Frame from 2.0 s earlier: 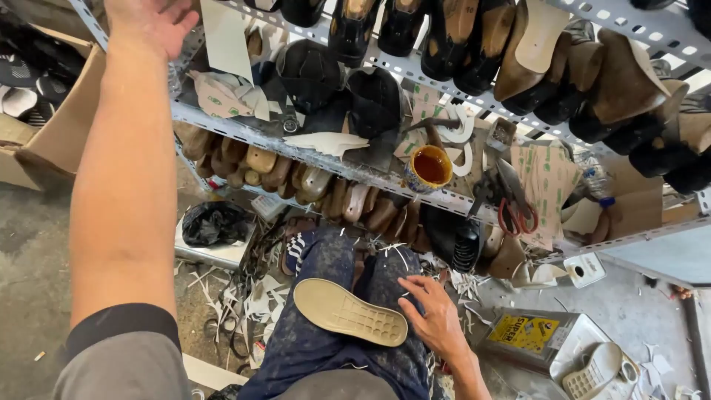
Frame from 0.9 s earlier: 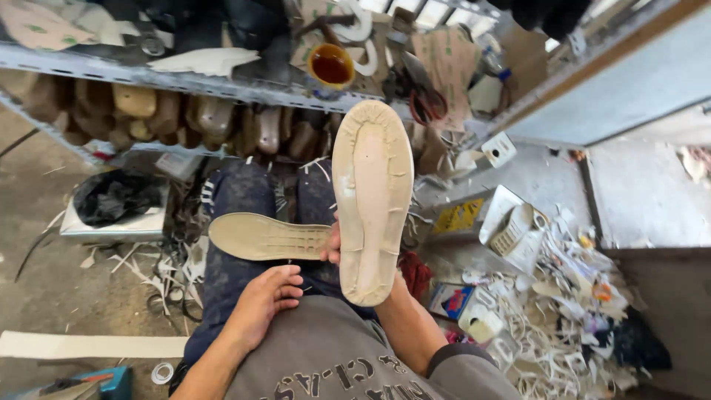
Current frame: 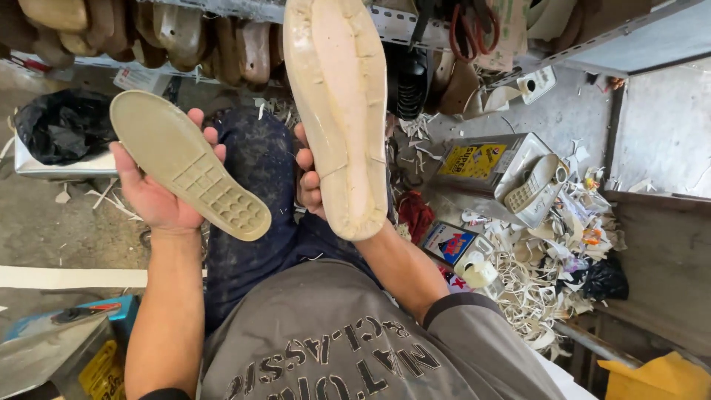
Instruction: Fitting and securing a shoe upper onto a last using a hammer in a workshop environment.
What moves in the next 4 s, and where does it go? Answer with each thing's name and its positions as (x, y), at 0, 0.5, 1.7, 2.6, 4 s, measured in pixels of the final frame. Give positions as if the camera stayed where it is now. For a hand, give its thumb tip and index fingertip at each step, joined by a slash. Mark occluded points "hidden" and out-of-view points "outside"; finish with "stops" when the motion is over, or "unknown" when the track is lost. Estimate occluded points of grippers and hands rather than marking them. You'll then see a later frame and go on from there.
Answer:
cream shoe upper on a wooden last: (339, 111) (347, 163) (256, 173) (253, 174) (249, 171)
tan rubber shoe sole: (189, 164) (205, 162) (188, 140) (188, 147) (188, 146)
left hand: (112, 153)/(177, 111) (121, 131)/(188, 91) (230, 186)/(189, 90) (229, 184)/(192, 97) (230, 180)/(194, 100)
right hand: (338, 130)/(297, 133) (331, 164)/(307, 189) (299, 228)/(318, 179) (295, 229)/(313, 180) (291, 222)/(307, 174)

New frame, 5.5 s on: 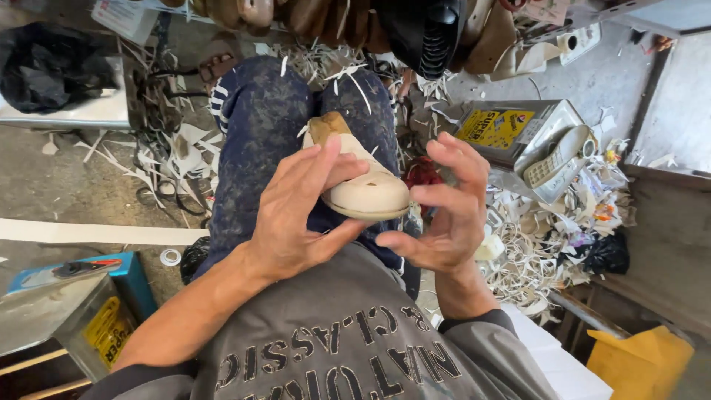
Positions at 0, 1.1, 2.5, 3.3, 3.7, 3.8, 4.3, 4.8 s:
cream shoe upper on a wooden last: (355, 172) (340, 163) (328, 180) (332, 182) stops
tan rubber shoe sole: (367, 214) (355, 206) (337, 230) (342, 236) (340, 239) (339, 240) (338, 245) (340, 248)
left hand: (369, 214)/(333, 145) (364, 210)/(364, 165) (336, 221)/(330, 185) (339, 248)/(336, 187) (338, 249)/(330, 194) (337, 251)/(329, 195) (337, 251)/(329, 202) (345, 253)/(338, 205)
right hand: (382, 239)/(417, 189) (358, 214)/(390, 203) (340, 241)/(372, 223) (360, 253)/(407, 186) (357, 255)/(402, 189) (356, 256)/(402, 189) (356, 261)/(404, 189) (361, 257)/(405, 177)

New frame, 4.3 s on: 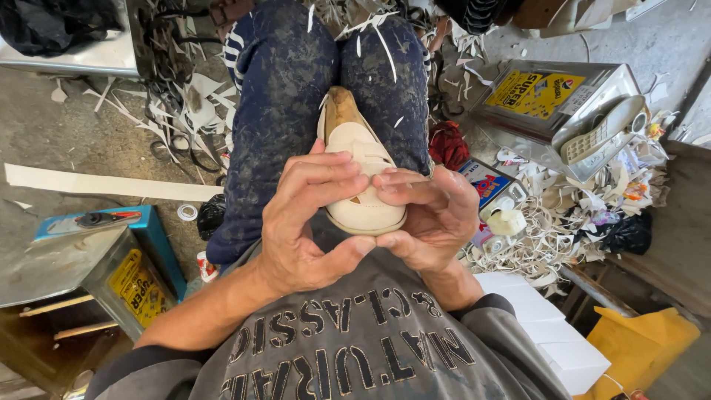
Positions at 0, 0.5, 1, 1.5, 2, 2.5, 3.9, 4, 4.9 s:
cream shoe upper on a wooden last: (359, 164) (361, 163) (365, 167) (360, 166) (355, 168) (357, 165) (349, 122) (346, 118) (339, 95)
tan rubber shoe sole: (367, 230) (369, 233) (372, 235) (365, 237) (355, 234) (355, 237) (363, 186) (362, 178) (351, 128)
left hand: (368, 238)/(361, 183) (376, 242)/(370, 187) (380, 245)/(374, 190) (372, 243)/(365, 190) (348, 241)/(353, 185) (359, 250)/(354, 186) (335, 196)/(315, 141) (335, 194)/(316, 141) (339, 187)/(319, 139)
right hand: (384, 245)/(445, 171) (390, 242)/(447, 158) (397, 240)/(456, 161) (386, 240)/(441, 139) (362, 249)/(418, 166) (368, 247)/(414, 144) (360, 198)/(371, 179) (358, 186)/(369, 171) (347, 141)/(373, 33)

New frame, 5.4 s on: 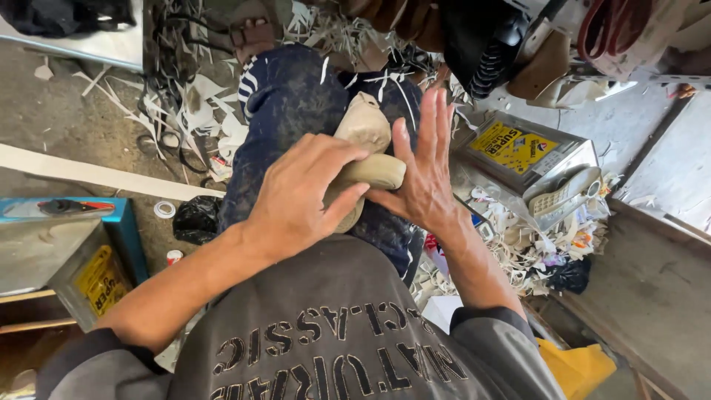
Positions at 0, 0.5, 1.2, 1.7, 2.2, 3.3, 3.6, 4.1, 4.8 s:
cream shoe upper on a wooden last: (362, 139) (375, 145) (371, 151) (371, 135) (372, 125) (378, 118) (378, 162) (368, 288) (366, 185)
tan rubber shoe sole: (367, 178) (372, 185) (370, 189) (372, 172) (374, 158) (376, 140) (377, 185) (366, 320) (365, 209)
left hand: (365, 185)/(361, 147) (372, 197)/(368, 168) (373, 206)/(361, 175) (375, 176)/(360, 151) (376, 157)/(359, 138) (372, 163)/(354, 127) (379, 210)/(375, 120) (377, 346)/(375, 256) (323, 227)/(306, 176)
right hand: (357, 191)/(403, 121) (372, 196)/(402, 162) (376, 203)/(393, 171) (387, 188)/(396, 158) (386, 177)/(398, 146) (385, 174)/(446, 69) (384, 208)/(425, 126) (357, 298)/(411, 232) (387, 216)/(423, 178)

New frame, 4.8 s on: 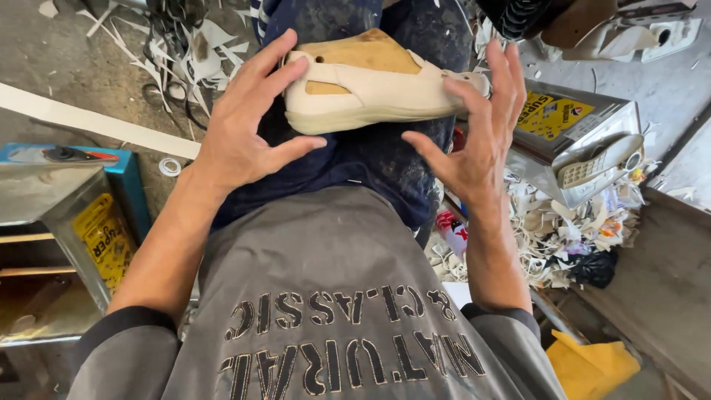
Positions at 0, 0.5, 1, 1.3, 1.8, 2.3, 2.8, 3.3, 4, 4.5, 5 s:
cream shoe upper on a wooden last: (378, 84) (365, 78) (366, 71) (376, 70) (372, 74) (379, 67) (372, 71) (374, 66) (375, 65) (365, 75) (365, 73)
tan rubber shoe sole: (375, 117) (360, 112) (363, 102) (372, 100) (367, 108) (373, 98) (367, 102) (371, 97) (374, 94) (364, 108) (356, 112)
left hand: (325, 138)/(304, 60) (342, 135)/(328, 70) (341, 125)/(327, 64) (344, 123)/(329, 62) (345, 122)/(330, 66) (345, 118)/(332, 64) (345, 116)/(330, 65) (353, 117)/(328, 67) (353, 117)/(332, 70) (330, 139)/(301, 65) (332, 141)/(303, 72)
right hand: (402, 132)/(448, 82) (351, 124)/(387, 107) (371, 115)/(419, 82) (388, 120)/(429, 93) (374, 109)/(404, 115) (376, 127)/(419, 90) (363, 106)/(393, 97) (386, 106)/(436, 32) (383, 108)/(437, 42) (386, 113)/(430, 31) (336, 133)/(365, 72)

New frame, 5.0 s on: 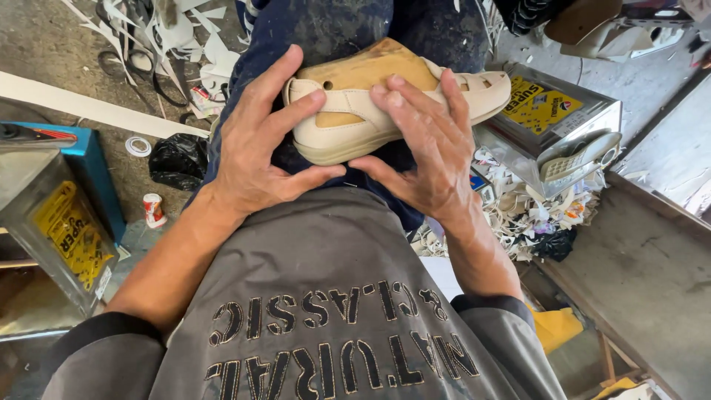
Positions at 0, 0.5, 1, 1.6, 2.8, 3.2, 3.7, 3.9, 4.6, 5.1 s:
cream shoe upper on a wooden last: (389, 102) (381, 98) (386, 101) (404, 97) (434, 91) (432, 100) (492, 150) (490, 168) (421, 192) (399, 191)
tan rubber shoe sole: (375, 142) (373, 135) (385, 133) (419, 136) (437, 130) (434, 137) (494, 212) (491, 232) (405, 274) (371, 269)
left hand: (344, 166)/(317, 94) (333, 156)/(313, 97) (350, 164)/(315, 51) (448, 144)/(446, 78) (465, 139)/(449, 87) (452, 142)/(450, 91) (500, 230)/(520, 167) (506, 246)/(518, 196) (427, 278)/(429, 231) (405, 280)/(392, 227)
right hand: (349, 157)/(388, 100) (336, 155)/(412, 58) (468, 144)/(577, 80) (455, 148)/(496, 119) (454, 145)/(515, 57) (469, 153)/(511, 49) (478, 198)/(563, 118) (466, 209)/(557, 140) (405, 245)/(465, 187) (396, 269)/(419, 233)

